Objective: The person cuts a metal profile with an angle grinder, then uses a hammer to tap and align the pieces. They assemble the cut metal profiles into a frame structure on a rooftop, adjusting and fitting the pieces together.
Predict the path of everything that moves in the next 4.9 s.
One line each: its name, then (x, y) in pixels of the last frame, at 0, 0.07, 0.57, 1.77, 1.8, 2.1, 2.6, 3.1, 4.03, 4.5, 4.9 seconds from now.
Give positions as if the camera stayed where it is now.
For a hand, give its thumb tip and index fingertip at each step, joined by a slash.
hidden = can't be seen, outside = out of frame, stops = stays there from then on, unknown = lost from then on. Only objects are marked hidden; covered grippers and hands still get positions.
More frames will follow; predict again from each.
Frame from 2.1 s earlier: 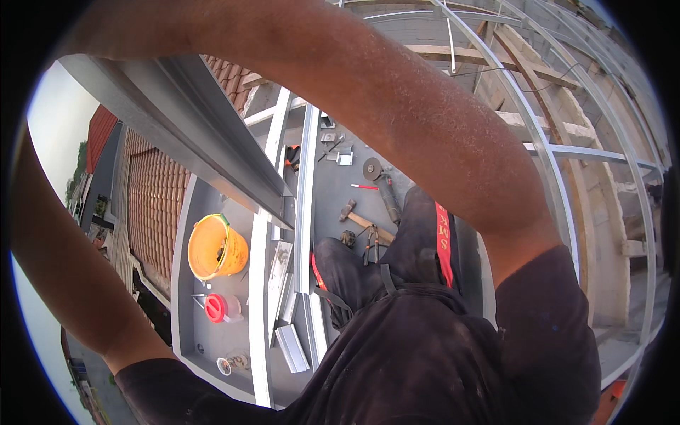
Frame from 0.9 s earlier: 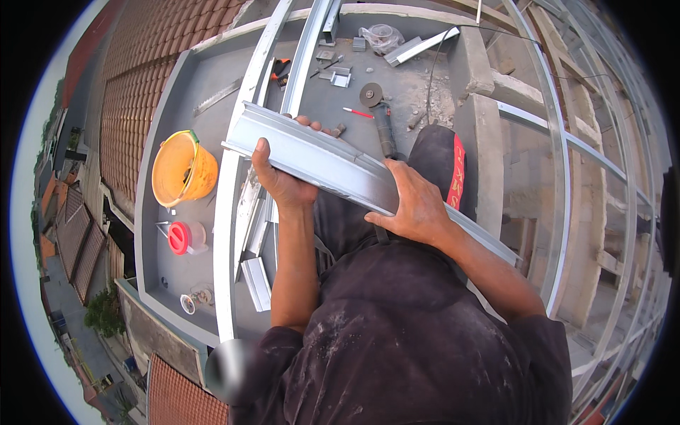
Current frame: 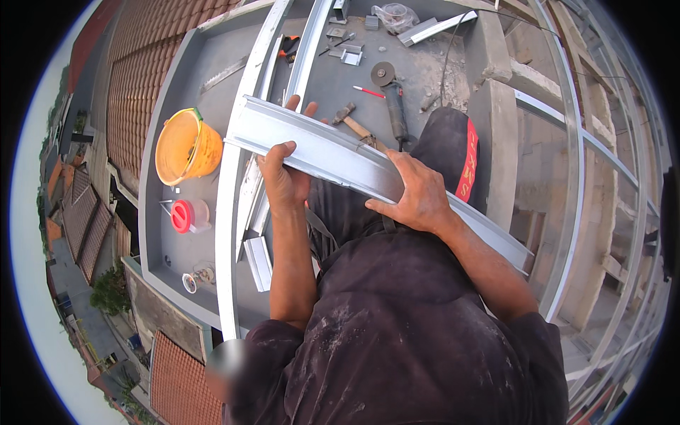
silver metal C-channel with a notched cut: (367, 172) (368, 174) (366, 185) (374, 200) (375, 200) (376, 198) (383, 154) (362, 167) (363, 173) (357, 160) (359, 167)
left hand: (295, 146)/(280, 103) (295, 148)/(281, 104) (219, 173)/(248, 139) (328, 180)/(299, 174) (328, 180)/(299, 174) (325, 183)/(300, 174) (248, 152)/(187, 97) (258, 140)/(250, 107) (259, 139)/(258, 116) (289, 135)/(278, 129) (289, 160)/(273, 141)
right hand: (372, 202)/(391, 149) (372, 202)/(391, 151) (377, 210)/(389, 165) (377, 221)/(381, 176) (377, 221)/(381, 176) (380, 219)/(383, 177) (393, 183)/(412, 136) (374, 194)/(383, 146) (368, 194)/(375, 148) (363, 185)/(375, 139) (361, 191)/(370, 145)

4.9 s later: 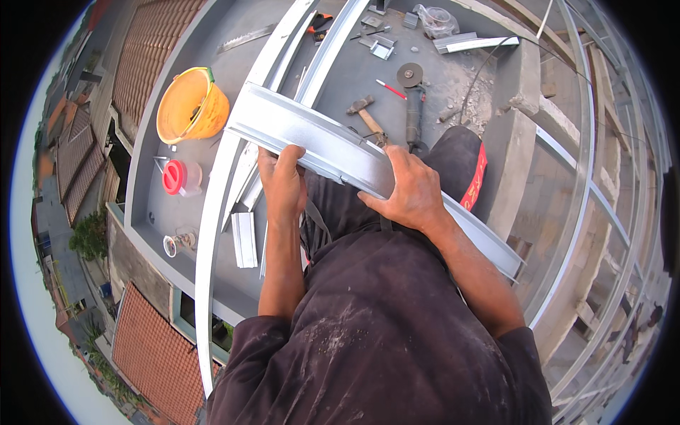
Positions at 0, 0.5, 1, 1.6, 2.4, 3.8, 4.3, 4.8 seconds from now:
silver metal C-channel with a notched cut: (370, 170) (366, 175) (366, 169) (365, 169) (363, 186) (344, 228) (362, 206) (370, 198)
left hand: (299, 147)/(285, 123) (237, 138)/(274, 118) (289, 120)/(287, 119) (293, 129)/(287, 124) (214, 143)/(257, 97) (265, 230)/(266, 210) (292, 158)/(256, 91) (212, 165)/(264, 116)
right hand: (366, 194)/(386, 150) (364, 194)/(381, 158) (363, 185)/(383, 154) (365, 187)/(381, 151) (377, 189)/(378, 163) (348, 244)/(360, 216) (372, 220)/(375, 212) (374, 191)/(377, 181)

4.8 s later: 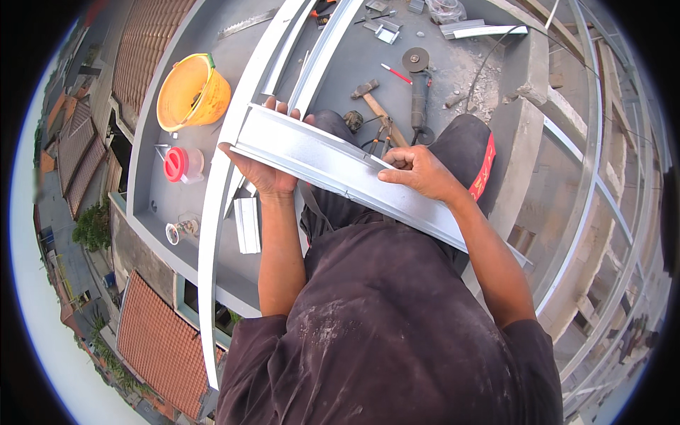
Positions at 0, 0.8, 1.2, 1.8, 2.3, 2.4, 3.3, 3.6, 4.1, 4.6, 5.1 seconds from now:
silver metal C-channel with a notched cut: (374, 186) (375, 182) (374, 182) (374, 183) (379, 179) (379, 179) (416, 188) (423, 191) (433, 198) (415, 186) (421, 199)
left hand: (212, 153)/(266, 102) (223, 127)/(279, 103) (220, 122)/(282, 96) (244, 132)/(278, 95) (263, 138)/(286, 90) (287, 140)/(302, 93) (414, 191)/(432, 135) (422, 194)/(440, 143) (361, 144)/(431, 161) (372, 166)/(367, 173) (344, 225)/(370, 151)
right hand: (378, 179)/(381, 168) (373, 207)/(392, 163) (370, 204)/(388, 164) (367, 204)/(385, 163) (369, 197)/(386, 158) (370, 196)/(386, 160) (398, 207)/(423, 181) (400, 205)/(427, 184) (401, 211)/(432, 182) (399, 205)/(430, 175) (439, 257)/(452, 213)

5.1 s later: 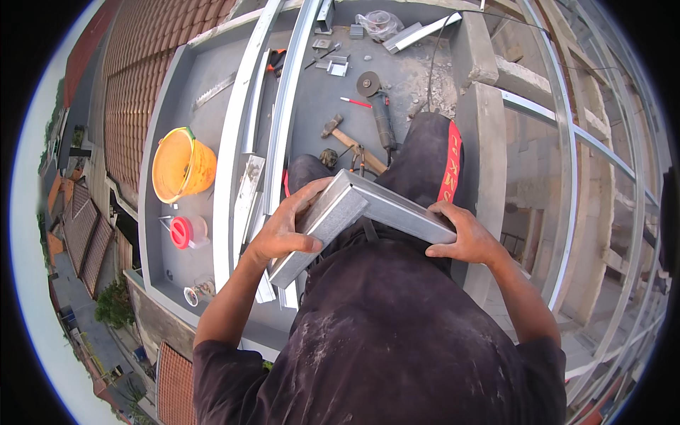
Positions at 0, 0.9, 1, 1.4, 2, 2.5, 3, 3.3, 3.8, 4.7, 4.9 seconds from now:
silver metal C-channel with a notched cut: (391, 209) (381, 168) (379, 168) (385, 163) (386, 149) (409, 165) (520, 174) hidden hidden hidden hidden
left hand: (321, 248)/(334, 180) (300, 225)/(302, 144) (307, 224)/(297, 132) (321, 201)/(309, 126) (286, 128)/(329, 144) (325, 138)/(319, 129) (473, 109)/(406, 88) unknown
right hand: (427, 257)/(431, 213) (418, 227)/(452, 152) (415, 223)/(454, 149) (408, 211)/(445, 155) (404, 157)/(418, 155) (408, 195)/(434, 171) (550, 287)/(553, 227) unknown

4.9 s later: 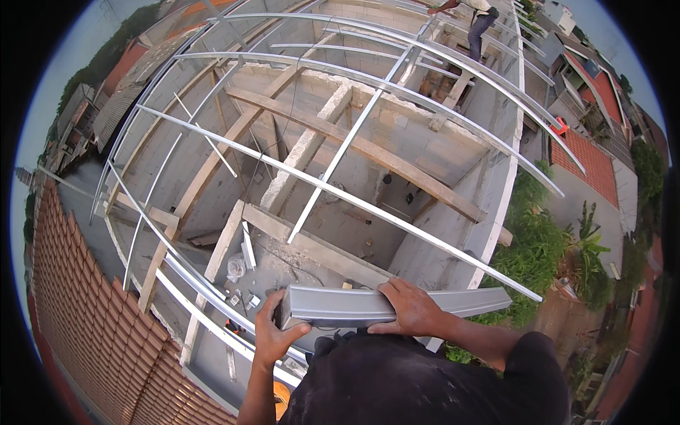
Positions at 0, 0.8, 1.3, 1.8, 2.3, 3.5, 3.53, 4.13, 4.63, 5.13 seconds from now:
silver metal C-channel with a notched cut: (361, 307) (340, 315) (306, 286) (208, 232) (178, 210) (190, 171) (189, 173) (194, 192) (200, 193) (215, 184)
left hand: (310, 320)/(291, 288) (301, 352)/(268, 317) (237, 326)/(242, 308) (164, 246)/(178, 248) (137, 223)/(155, 227) (143, 185)/(153, 187) (143, 186)/(153, 188) (146, 197)/(155, 200) (157, 183)/(165, 186) (169, 174)/(176, 178)
right hand: (370, 332)/(381, 291) (409, 313)/(392, 281) (397, 298)/(387, 265) (255, 238)/(266, 217) (212, 219)/(229, 200) (194, 174)/(218, 175) (195, 175)/(219, 177) (200, 200)/(227, 201) (207, 209)/(234, 209) (222, 201)/(247, 207)

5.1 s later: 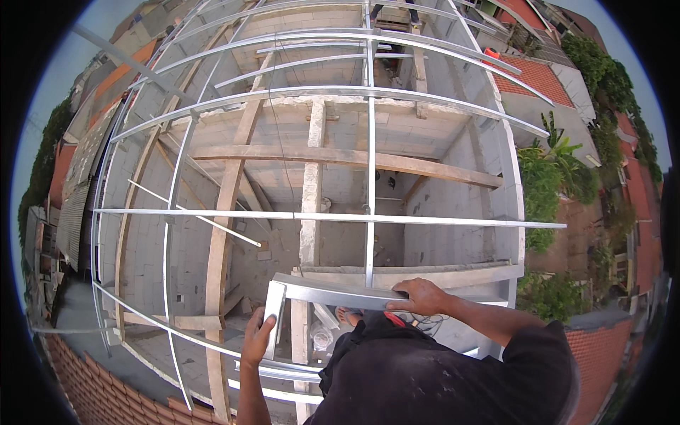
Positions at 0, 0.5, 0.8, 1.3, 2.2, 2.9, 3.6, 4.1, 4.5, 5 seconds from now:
silver metal C-channel with a notched cut: (356, 296) (361, 293) (344, 284) (366, 320) (448, 315) (538, 276) (538, 288) (503, 266) (499, 258) (473, 259)
left hand: (276, 320)/(277, 313) (300, 322)/(287, 311) (285, 306)/(271, 296) (287, 317)/(278, 306) (404, 310)/(387, 301) (447, 346)/(423, 354) (461, 364)/(456, 365) (454, 367)/(450, 376) (464, 369)/(455, 375) (416, 354)/(408, 360)
right hand: (388, 309)/(397, 296) (400, 301)/(408, 286) (385, 299)/(392, 275) (397, 333)/(405, 321) (470, 341)/(471, 319) (553, 305)/(548, 297) (543, 306)/(541, 309) (525, 289)/(523, 285) (518, 279)/(517, 280) (493, 288)/(493, 286)

